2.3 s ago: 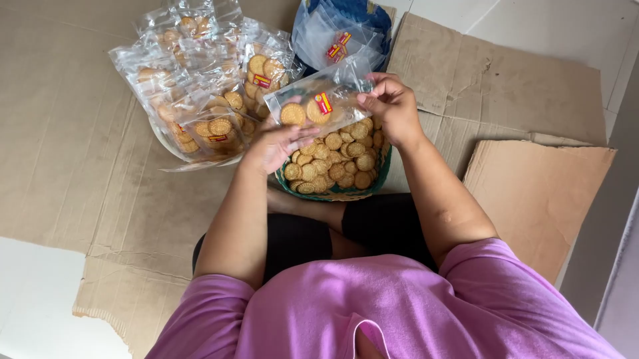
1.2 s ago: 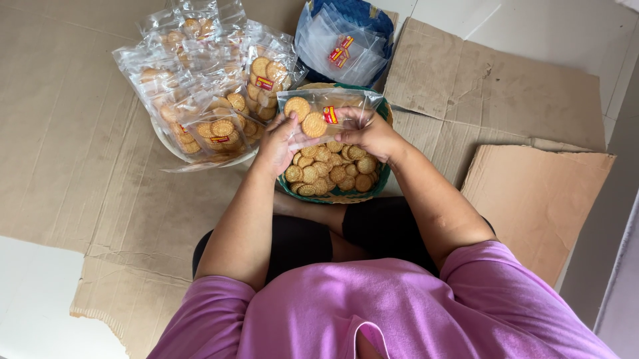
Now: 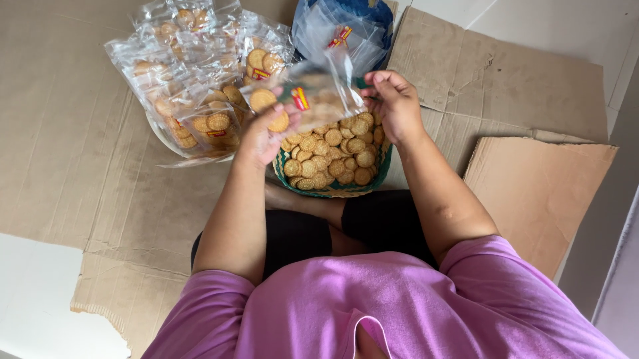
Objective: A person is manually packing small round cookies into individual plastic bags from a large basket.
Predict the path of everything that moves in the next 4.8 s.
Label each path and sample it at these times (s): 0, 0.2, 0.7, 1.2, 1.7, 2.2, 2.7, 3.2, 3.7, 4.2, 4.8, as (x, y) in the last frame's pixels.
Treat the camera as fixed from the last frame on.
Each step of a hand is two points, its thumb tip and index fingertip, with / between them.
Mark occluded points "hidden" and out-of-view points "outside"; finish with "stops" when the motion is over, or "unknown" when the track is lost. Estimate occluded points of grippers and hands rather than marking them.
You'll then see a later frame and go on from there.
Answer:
clear plastic cookie bag with red and yellow label: (303, 100) (289, 84) (300, 94) (303, 99) (307, 104) (321, 113) (319, 114) (322, 113) (322, 112) (320, 111) (299, 93)
small round golden cookie: hidden hidden hidden (375, 70) (343, 102) (321, 118) (316, 116) (315, 110) (309, 109) (307, 110) (278, 91)
left hand: (278, 104)/(282, 95) (262, 94)/(267, 90) (273, 100)/(281, 98) (275, 110)/(279, 91) (284, 110)/(288, 101) (302, 120)/(299, 118) (302, 119)/(301, 107) (314, 127)/(309, 118) (299, 113)/(305, 117) (309, 118)/(308, 116) (277, 96)/(278, 101)
right hand: (377, 76)/(370, 78) (337, 128)/(335, 121) (314, 177)/(303, 168) (383, 75)/(395, 69) (352, 88)/(350, 84) (339, 134)/(334, 102) (323, 131)/(330, 112) (324, 122)/(323, 102) (329, 123)/(323, 101) (335, 126)/(327, 108) (358, 117)/(350, 112)

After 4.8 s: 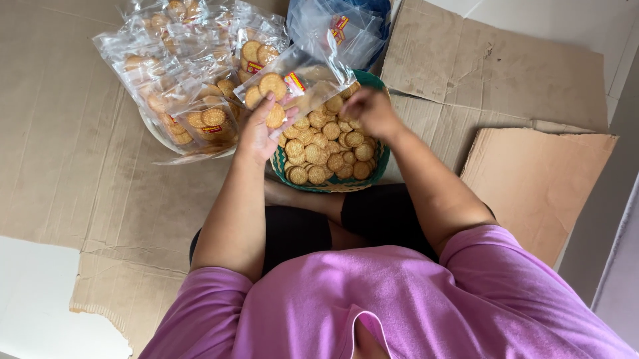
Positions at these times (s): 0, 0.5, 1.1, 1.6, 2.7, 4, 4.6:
clear plastic cookie bag with red and yellow label: (295, 88) (296, 90) (300, 90) (304, 95) (308, 102) (316, 110) (317, 104)
small round golden cookie: (273, 87) (273, 91) (276, 90) (281, 94) (289, 98) (296, 104) (298, 99)
small round golden cookie: hidden hidden (379, 66) (374, 63) (344, 95) (315, 120) (311, 114)
left hand: (272, 91)/(273, 97) (272, 97)/(275, 99) (272, 103)/(280, 97) (277, 108)/(285, 102) (288, 106)/(289, 106) (293, 109)/(291, 107) (300, 110)/(299, 103)
right hand: (354, 112)/(346, 107) (336, 161)/(342, 149) (390, 66)/(397, 56) (379, 71)/(394, 52) (347, 109)/(345, 76) (341, 130)/(327, 107) (338, 116)/(328, 103)

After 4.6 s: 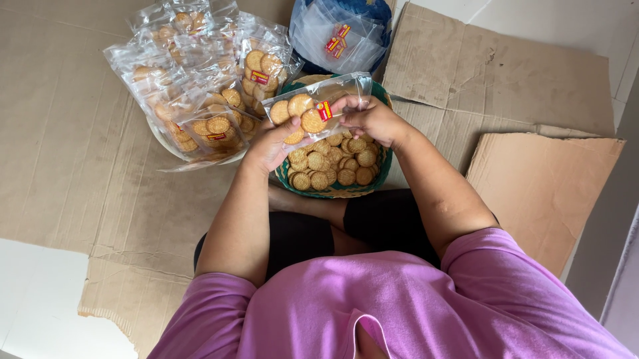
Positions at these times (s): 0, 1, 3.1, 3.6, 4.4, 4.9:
clear plastic cookie bag with red and yellow label: (318, 111) (319, 122) (306, 110) (306, 118) (296, 108) (296, 115)
small round golden cookie: (301, 106) (303, 115) (285, 105) (286, 116) (275, 108) (275, 112)
small round golden cookie: (313, 121) (308, 134) (292, 125) (292, 134) (285, 125) (283, 130)
left hand: (302, 117)/(301, 110) (305, 125)/(301, 117) (285, 117)/(282, 111) (286, 126)/(282, 120) (279, 117)/(276, 111) (278, 121)/(273, 116)
right hand: (340, 122)/(330, 110) (345, 145)/(321, 113) unknown

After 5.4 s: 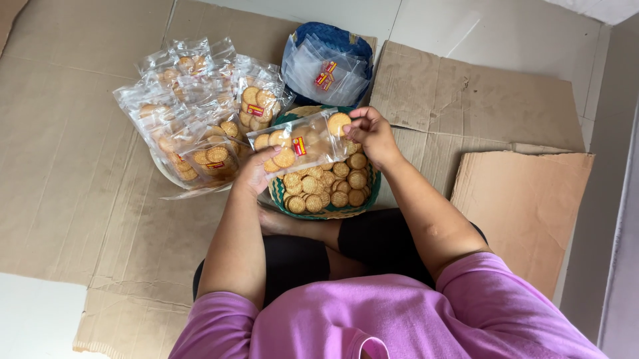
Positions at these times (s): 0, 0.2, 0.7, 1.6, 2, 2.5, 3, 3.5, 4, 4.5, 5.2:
clear plastic cookie bag with red and yellow label: (298, 145) (298, 142) (311, 148) (321, 155) (323, 168) (323, 165) (306, 148) (308, 148) (308, 150) (319, 161) (319, 168)
small round golden cookie: (280, 141) (280, 139) (294, 145) hidden hidden hidden hidden hidden hidden hidden hidden
small round golden cookie: (284, 157) (286, 156) (298, 161) hidden hidden hidden hidden hidden hidden hidden hidden
small round golden cookie: (339, 125) (326, 126) (318, 152) (325, 149) (322, 161) (317, 163) (298, 149) (299, 150) (300, 152) (310, 162) (312, 166)
small round golden cookie: hidden hidden hidden hidden hidden hidden hidden hidden (351, 137) (348, 118) (343, 144)
left hand: (280, 147)/(277, 143) (282, 146)/(279, 142) (296, 153)/(291, 144) (289, 146)/(303, 146) (324, 176)/(325, 165) (321, 174)/(321, 169) (302, 157)/(303, 149) (304, 163)/(305, 151) (305, 167)/(305, 152) (311, 180)/(314, 163) (312, 181)/(316, 167)
right hand: (344, 127)/(351, 117) (339, 127)/(341, 125) (325, 160)/(330, 153) (336, 153)/(336, 145) (332, 162)/(333, 156) (337, 154)/(344, 147) (355, 170)/(361, 171) (353, 158)/(355, 154) (357, 139)/(357, 132) (352, 122)/(358, 107) (342, 143)/(340, 134)

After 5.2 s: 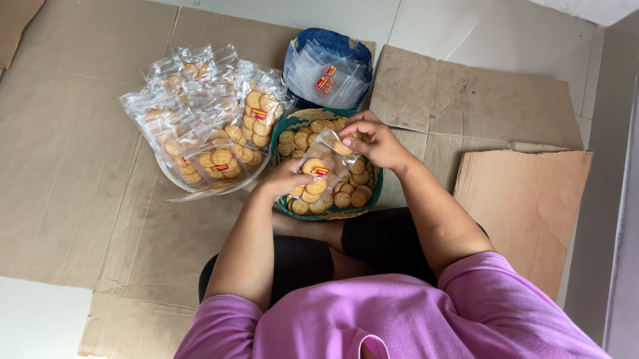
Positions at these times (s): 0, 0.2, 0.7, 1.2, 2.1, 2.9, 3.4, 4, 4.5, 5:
clear plastic cookie bag with red and yellow label: (321, 170) (319, 169) (322, 166) (326, 170) (325, 168) (305, 154) (311, 159) (314, 169) (316, 170) (317, 174)
small round golden cookie: (313, 169) (312, 167) (316, 165) (320, 167) (319, 164) (296, 153) (301, 157) hidden hidden hidden
small round golden cookie: (344, 146) (343, 147) (342, 144) (341, 164) (334, 170) (311, 154) (315, 160) hidden hidden hidden
small round golden cookie: hidden hidden hidden hidden hidden hidden (355, 124) (350, 118) (341, 130) (327, 158)
left hand: (314, 183)/(318, 169) (313, 182)/(316, 166) (318, 183)/(321, 165) (322, 185)/(325, 169) (328, 183)/(327, 164) (306, 164)/(303, 145) (309, 168)/(310, 150) (315, 178)/(318, 158) (315, 180)/(319, 160) (321, 183)/(322, 168)
right hand: (344, 145)/(341, 136) (344, 152)/(338, 138) (345, 159)/(342, 136) (347, 165)/(338, 154) (342, 162)/(331, 154) (353, 167)/(352, 159) (360, 128)/(357, 113) (353, 123)/(359, 109) (344, 133)/(351, 124) (336, 168)/(338, 155)

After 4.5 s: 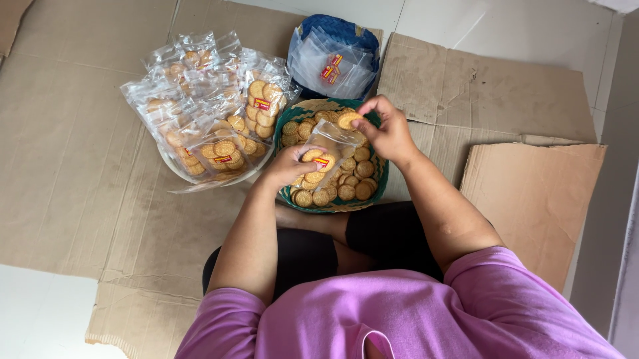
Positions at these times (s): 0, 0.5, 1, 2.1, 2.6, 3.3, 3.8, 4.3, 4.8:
small round golden cookie: (349, 121) (334, 149) (329, 149) (308, 143) (316, 152) (318, 156) (317, 151) hidden hidden
small round golden cookie: hidden hidden hidden hidden (348, 120) (342, 151) (335, 158) (332, 150) (330, 148)
left hand: (321, 171)/(326, 151) (327, 174)/(329, 159) (337, 163)/(336, 162) (316, 156)/(316, 144) (322, 167)/(324, 147) (322, 171)/(325, 154) (324, 165)/(326, 151) (320, 145)/(324, 141) (306, 133)/(309, 133)
right hand: (352, 124)/(359, 115) (343, 159)/(345, 145) (338, 148)/(338, 140) (349, 142)/(347, 133) (347, 120)/(357, 105) (345, 151)/(340, 144) (338, 159)/(338, 148) (336, 140)/(339, 113) (336, 136)/(341, 146)

